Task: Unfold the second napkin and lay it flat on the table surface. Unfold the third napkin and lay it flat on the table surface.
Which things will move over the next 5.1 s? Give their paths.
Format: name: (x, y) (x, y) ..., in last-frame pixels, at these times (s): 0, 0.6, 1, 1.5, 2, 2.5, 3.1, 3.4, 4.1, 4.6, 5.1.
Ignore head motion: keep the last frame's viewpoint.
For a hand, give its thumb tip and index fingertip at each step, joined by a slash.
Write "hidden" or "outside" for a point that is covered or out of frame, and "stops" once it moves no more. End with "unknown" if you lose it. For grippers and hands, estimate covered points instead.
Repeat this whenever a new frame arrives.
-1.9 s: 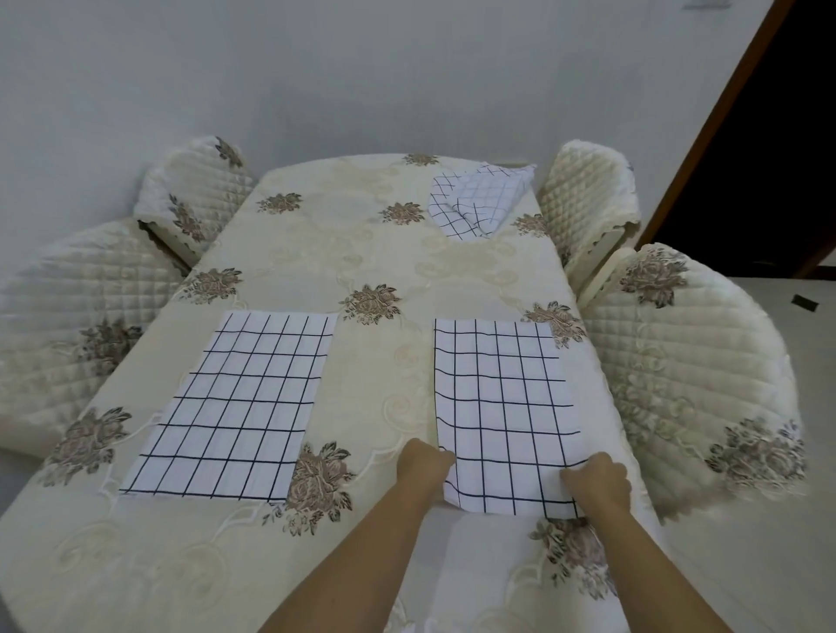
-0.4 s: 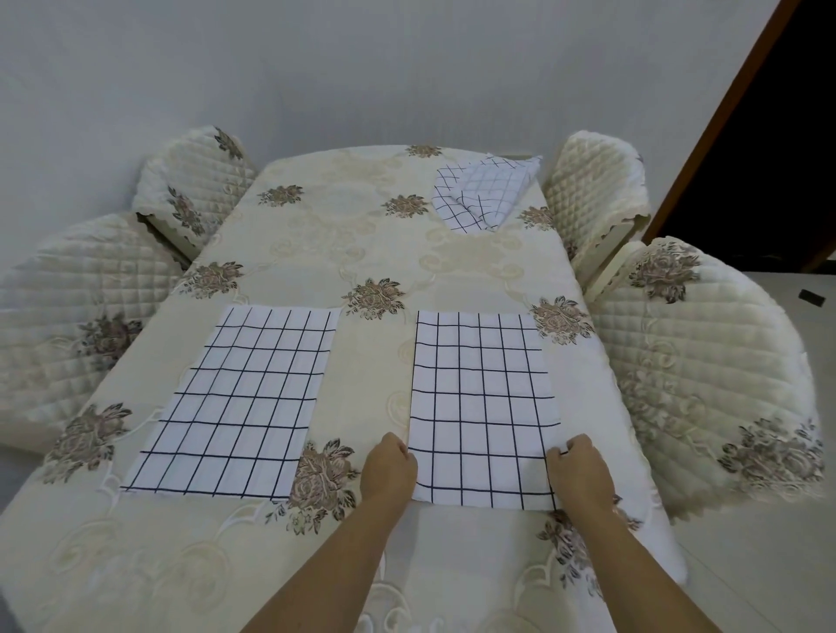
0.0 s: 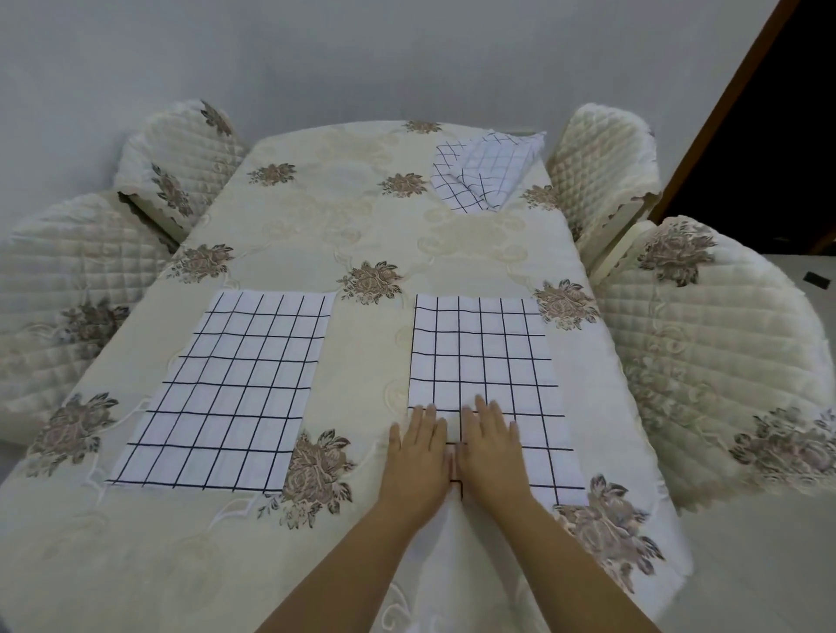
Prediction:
left hand: (442, 460)/(436, 446) (422, 446)/(414, 435) (448, 411)/(442, 406) (425, 363)/(413, 349) (428, 338)/(424, 330) (418, 337)/(404, 318) (407, 430)/(399, 409) (410, 471)/(408, 433) (283, 504)/(312, 508) (345, 550)/(381, 560) outside
right hand: (466, 451)/(468, 426) (541, 447)/(545, 446) (461, 415)/(466, 395) (525, 356)/(538, 342) (471, 334)/(475, 320) (484, 342)/(498, 327) (490, 423)/(502, 416) (447, 462)/(459, 431) (382, 480)/(353, 474) (469, 580)/(440, 567) outside

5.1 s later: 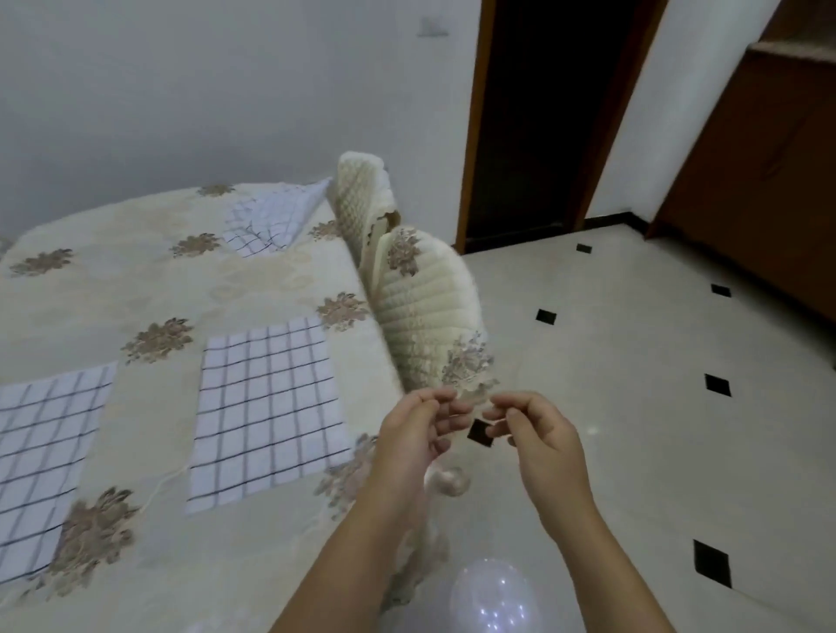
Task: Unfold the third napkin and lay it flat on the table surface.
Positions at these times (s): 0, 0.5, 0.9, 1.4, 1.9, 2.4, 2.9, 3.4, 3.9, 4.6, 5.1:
left hand: (434, 407)/(458, 396) (586, 307)/(608, 297) (594, 220)/(610, 209) (570, 162)/(580, 152) (494, 139)/(500, 130) (414, 110)/(417, 103) (345, 99)/(348, 94) (268, 124)/(265, 117) (264, 164)/(259, 164) (275, 183)/(272, 189) (296, 191)/(286, 199)
right hand: (508, 409)/(487, 401) (648, 321)/(637, 308) (638, 218)/(628, 209) (609, 150)/(602, 143) (519, 130)/(513, 125) (430, 103)/(426, 99) (357, 88)/(355, 84) (275, 116)/(275, 113) (242, 150)/(244, 144) (242, 187)/(246, 188) (245, 196)/(246, 193)

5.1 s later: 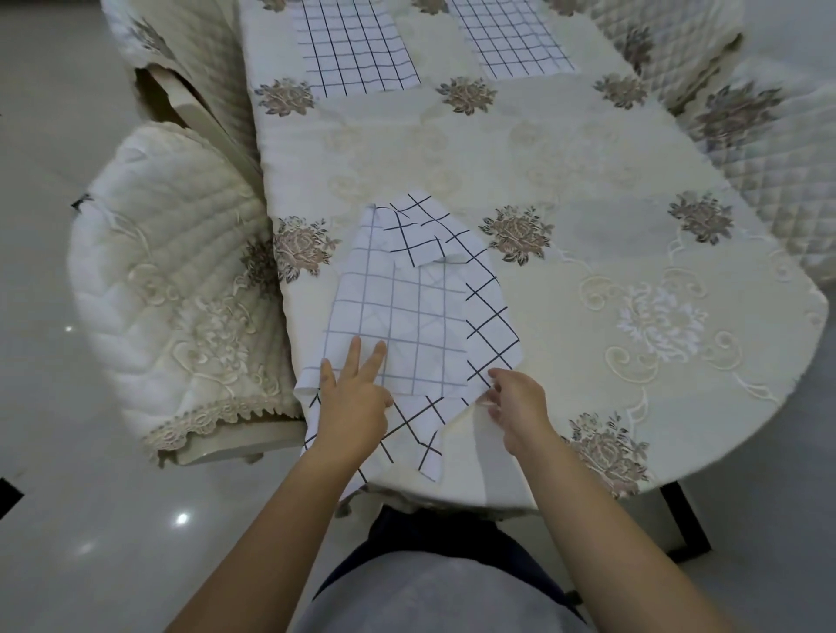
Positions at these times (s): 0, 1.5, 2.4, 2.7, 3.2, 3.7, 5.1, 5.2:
white black-grid napkin: (438, 329) (675, 330) (684, 327) (697, 298) (729, 163) (645, 248) (713, 269) (775, 244)
left hand: (367, 401)/(395, 394) (603, 312)/(575, 299) (584, 298)/(587, 307) (588, 264)/(601, 269) (642, 134)/(664, 121) (573, 343)/(585, 335) (714, 294)/(712, 272) (764, 253)/(774, 237)
right hand: (489, 376)/(486, 376) (797, 298)/(781, 289) (763, 315)/(760, 321) (788, 271)/(788, 274) outside (744, 285)/(756, 279) (794, 228)/(804, 232) outside

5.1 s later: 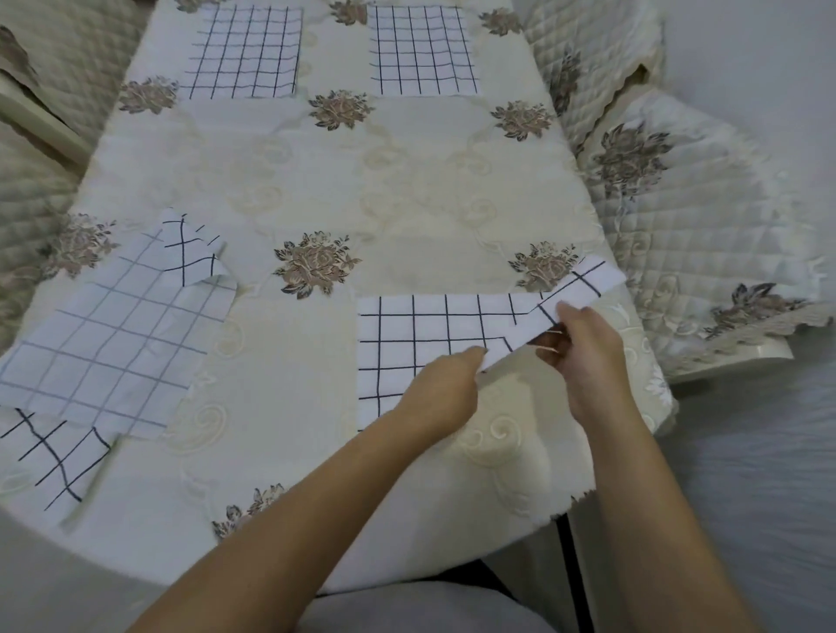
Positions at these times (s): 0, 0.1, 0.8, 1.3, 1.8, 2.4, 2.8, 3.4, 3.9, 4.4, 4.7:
white black-grid napkin: (468, 339) (525, 322) (488, 337) (483, 333) (479, 306) (470, 309) stops
left hand: (461, 371)/(482, 342) (498, 331)/(530, 313) (429, 334)/(440, 314) (405, 339)/(402, 354) (403, 314)/(401, 329) (395, 318)/(385, 324) (444, 353)/(433, 325) (399, 333)/(383, 306) (423, 374)/(408, 342) (426, 378)/(431, 355) (434, 379)/(421, 346)
right hand: (555, 305)/(553, 313) (602, 285)/(592, 285) (551, 341)/(555, 328) (559, 339)/(562, 346) (559, 334)/(558, 337) (531, 321)/(525, 325) (442, 322)/(435, 311) (535, 305)/(540, 283) (469, 361)/(477, 329) (487, 360)/(492, 347) (481, 373)/(485, 338)

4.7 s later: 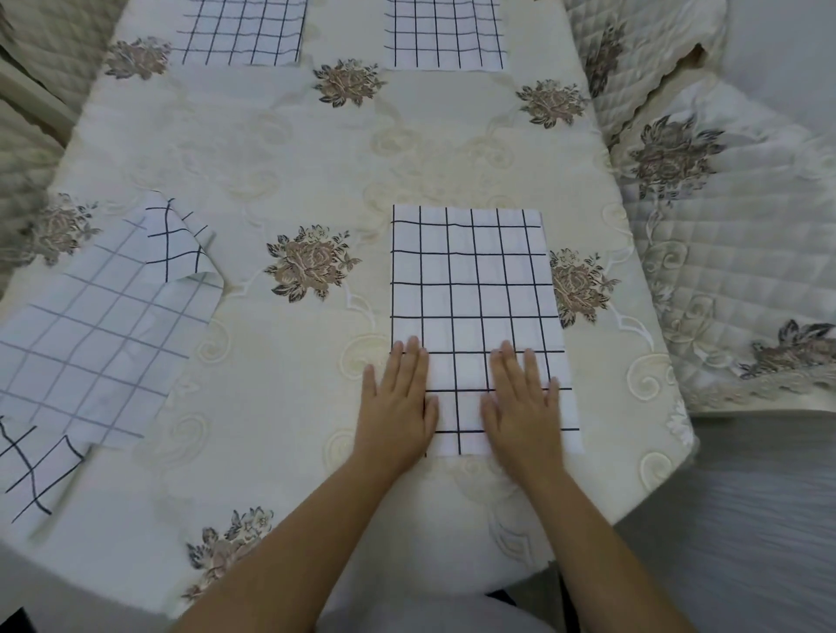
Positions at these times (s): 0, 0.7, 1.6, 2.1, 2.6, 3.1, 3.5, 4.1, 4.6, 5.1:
left hand: (433, 400)/(422, 360) (446, 319)/(442, 295) (399, 234)/(390, 201) (452, 253)/(446, 225) (390, 247)/(383, 214) (428, 331)/(422, 303) (388, 338)/(377, 304) (387, 410)/(389, 370) (416, 427)/(420, 394) (390, 433)/(374, 377)
right hand: (484, 395)/(492, 355) (456, 303)/(458, 285) (515, 233)/(526, 202) (453, 244)/(450, 234) (521, 246)/(534, 216) (474, 323)/(482, 294) (531, 324)/(546, 299) (536, 393)/(544, 361) (446, 416)/(447, 378) (512, 443)/(541, 389)

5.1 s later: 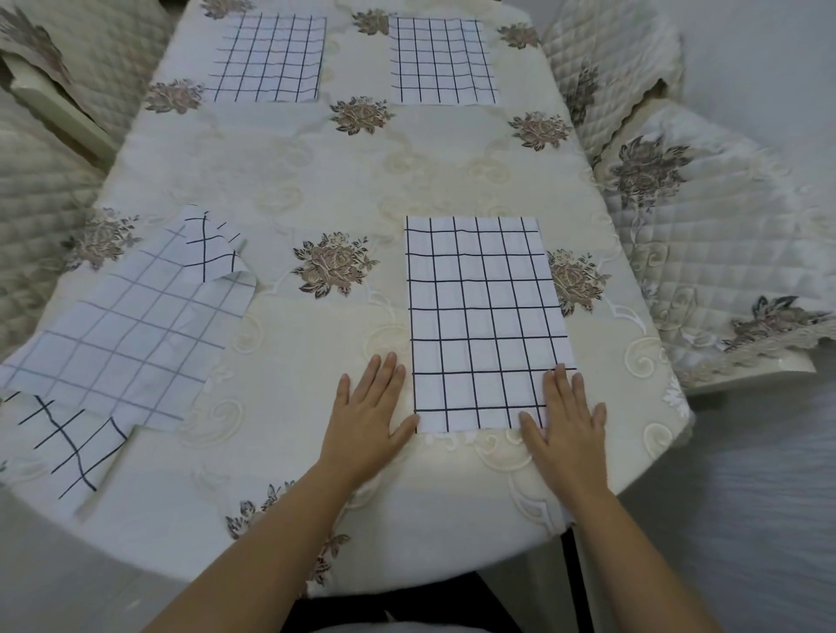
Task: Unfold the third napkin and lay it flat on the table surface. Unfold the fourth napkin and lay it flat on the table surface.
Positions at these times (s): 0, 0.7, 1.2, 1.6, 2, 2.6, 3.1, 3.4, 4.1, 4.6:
white black-grid napkin: (141, 333) (141, 333) (141, 333) (161, 325) (150, 314) (161, 349) (124, 352) (122, 357) (126, 340) (166, 290)
left hand: (413, 410)/(395, 362) (267, 415)/(288, 408) (77, 415)/(106, 395) (119, 435)/(109, 388) (105, 375)/(110, 362) outside/(4, 388) outside outside (13, 432)/outside (63, 316)/(72, 325)
right hand: (526, 414)/(548, 369) (354, 424)/(352, 411) (176, 441)/(196, 412) (185, 433)/(173, 416) (89, 343)/(106, 336) (126, 329)/(158, 272) (204, 326)/(235, 311) (210, 309)/(199, 307) (111, 307)/(107, 309) (91, 259)/(66, 251)

